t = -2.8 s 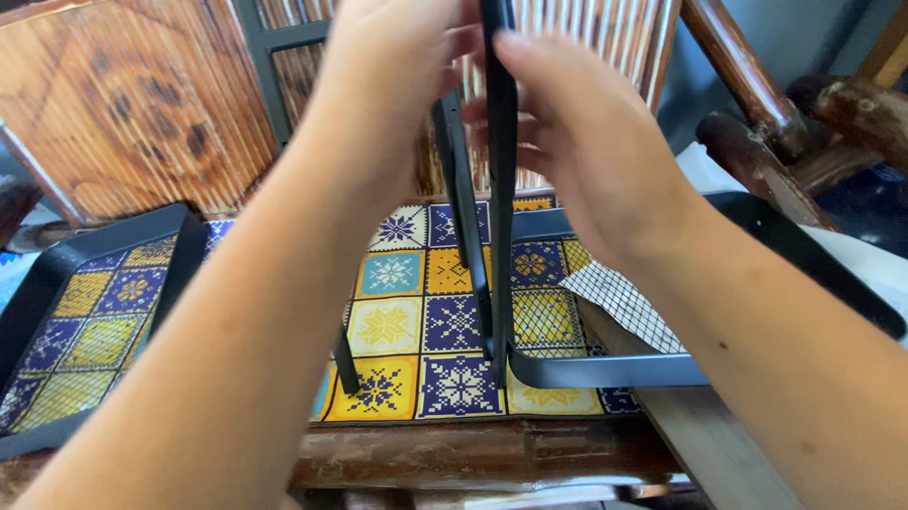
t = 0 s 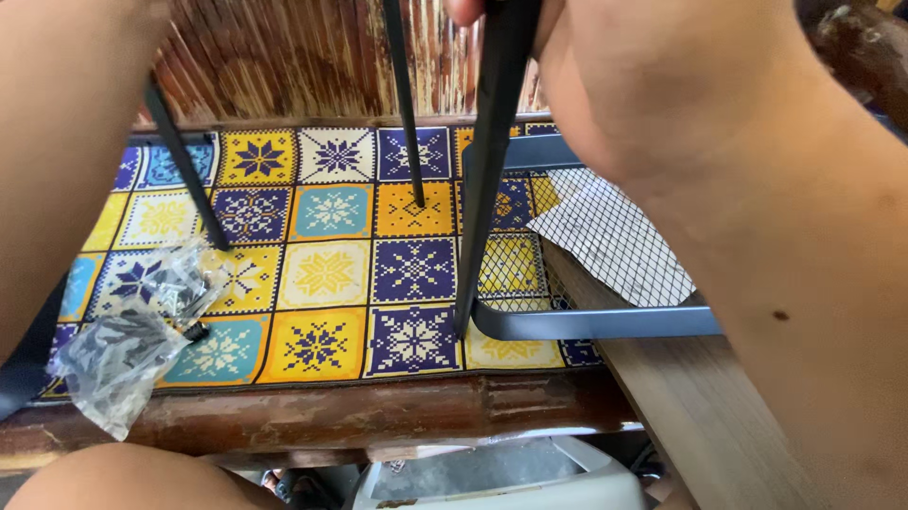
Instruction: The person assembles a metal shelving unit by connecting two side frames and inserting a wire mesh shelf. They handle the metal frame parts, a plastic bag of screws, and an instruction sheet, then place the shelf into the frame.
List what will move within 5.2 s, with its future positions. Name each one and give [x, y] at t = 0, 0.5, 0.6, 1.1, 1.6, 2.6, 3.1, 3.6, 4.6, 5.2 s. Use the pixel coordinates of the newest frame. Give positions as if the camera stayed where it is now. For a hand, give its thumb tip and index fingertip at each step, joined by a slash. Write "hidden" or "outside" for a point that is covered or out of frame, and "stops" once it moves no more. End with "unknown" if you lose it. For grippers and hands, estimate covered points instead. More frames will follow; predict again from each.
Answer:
black metal side frame with two legs: [492, 113] [490, 104] [492, 101] [487, 88] [391, 46] outside [403, 32] [405, 16] [413, 2] [223, 34]
black wire mesh shelf tray: [603, 241] [603, 241] [603, 241] [603, 241] [718, 256] [849, 35] [837, 8] outside [751, 74] [805, 150]
right hand: outside outside/[516, 10] outside/[523, 4] [515, 24]/[484, 76] [629, 352]/[615, 318] [742, 234]/[698, 167] [752, 237]/[716, 177] [736, 246]/[727, 188] [706, 266]/[694, 211] [703, 296]/[685, 248]

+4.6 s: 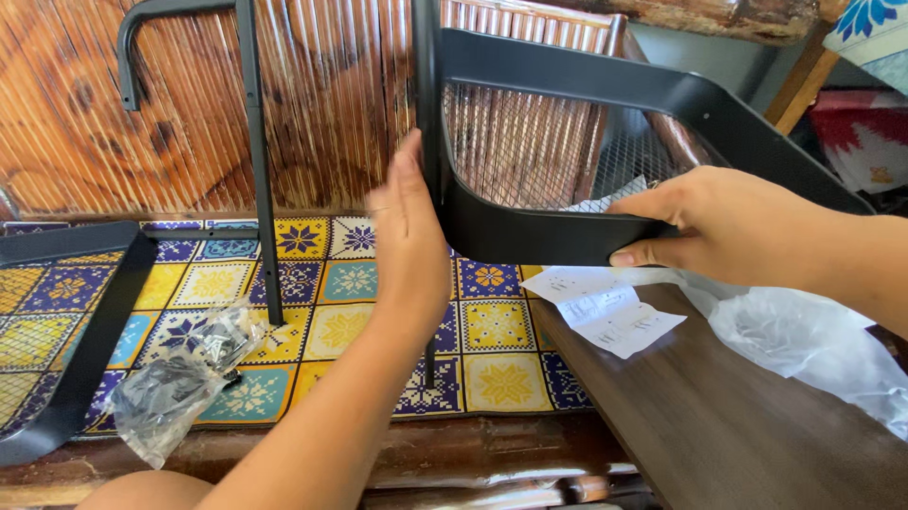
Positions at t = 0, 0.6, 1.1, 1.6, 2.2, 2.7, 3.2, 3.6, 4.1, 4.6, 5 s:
black metal side frame with two legs: [428, 120] [338, 137] [340, 148] [380, 140] [378, 138] [387, 123] [390, 126] [372, 106] [410, 74] [521, 61] [537, 56]
black wire mesh shelf tray: [617, 156] [670, 200] [594, 185] [637, 243] [633, 326] [619, 323] [623, 320] [644, 303] [651, 110] [564, 73] [450, 31]
left hand: [411, 160]/[421, 137] [361, 127]/[376, 148] [375, 150]/[378, 186] [414, 150]/[421, 187] [414, 164]/[421, 201] [397, 162]/[425, 199] [392, 163]/[423, 203] [375, 127]/[419, 133] [419, 107]/[444, 181] [573, 106]/[586, 152] [591, 84]/[602, 124]
right hand: [611, 269]/[606, 238] [624, 299]/[612, 268] [614, 251]/[600, 216] [642, 293]/[627, 263] [648, 403]/[644, 383] [627, 364]/[663, 399] [595, 377]/[669, 383] [690, 310]/[680, 321] [778, 95]/[738, 106] [679, 34]/[628, 49] outside/[574, 21]

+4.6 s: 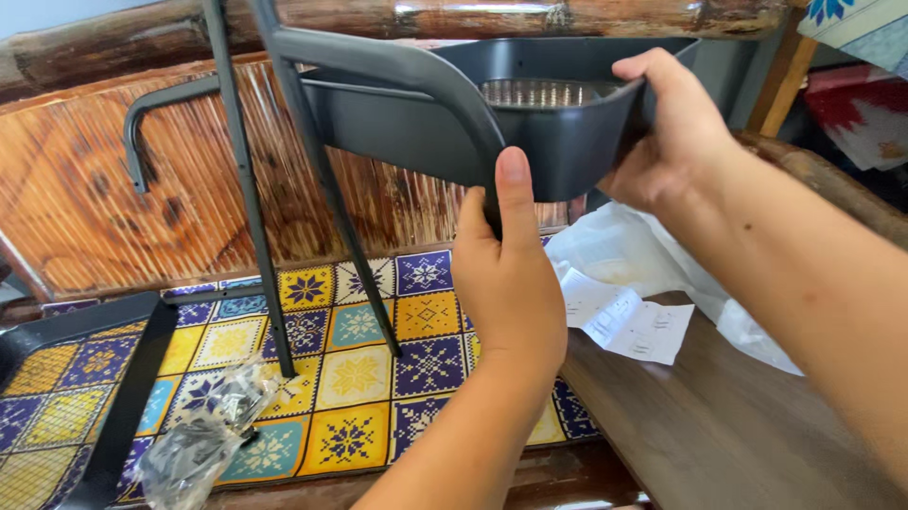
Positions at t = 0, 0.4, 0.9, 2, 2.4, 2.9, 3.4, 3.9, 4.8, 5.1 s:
black metal side frame with two legs: [461, 113] [475, 107] [516, 99] [511, 85] [531, 82] [540, 157] [549, 172] [559, 185] stops
black wire mesh shelf tray: [518, 111] [401, 87] [404, 110] [426, 132] [414, 89] [421, 127] [441, 162] [434, 171] stops
left hand: [513, 153]/[542, 187] [523, 132]/[554, 159] [553, 107]/[561, 145] [537, 93]/[561, 151] [544, 96]/[574, 158] [224, 146]/[157, 116] [249, 240]/[257, 209] [247, 244]/[237, 202] [250, 240]/[248, 212] [251, 241]/[249, 214]
right hand: [626, 60]/[585, 76] [569, 26]/[527, 57] [556, 23]/[507, 58] [570, 16]/[531, 41] [585, 27]/[545, 41] [569, 46]/[513, 54] [586, 107]/[541, 106] [583, 124]/[546, 127] stops

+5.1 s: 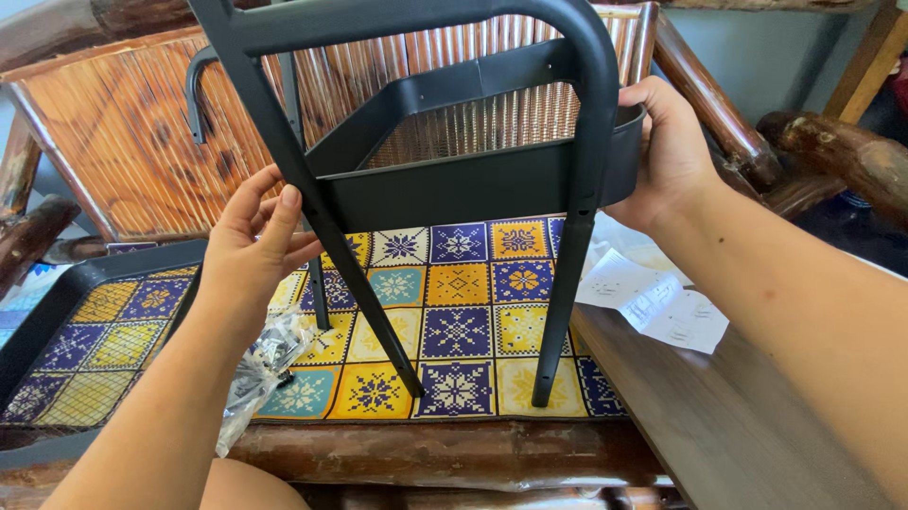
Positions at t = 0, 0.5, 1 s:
left hand: [291, 194]/[291, 170] [271, 170]/[294, 174] [230, 114]/[315, 139]

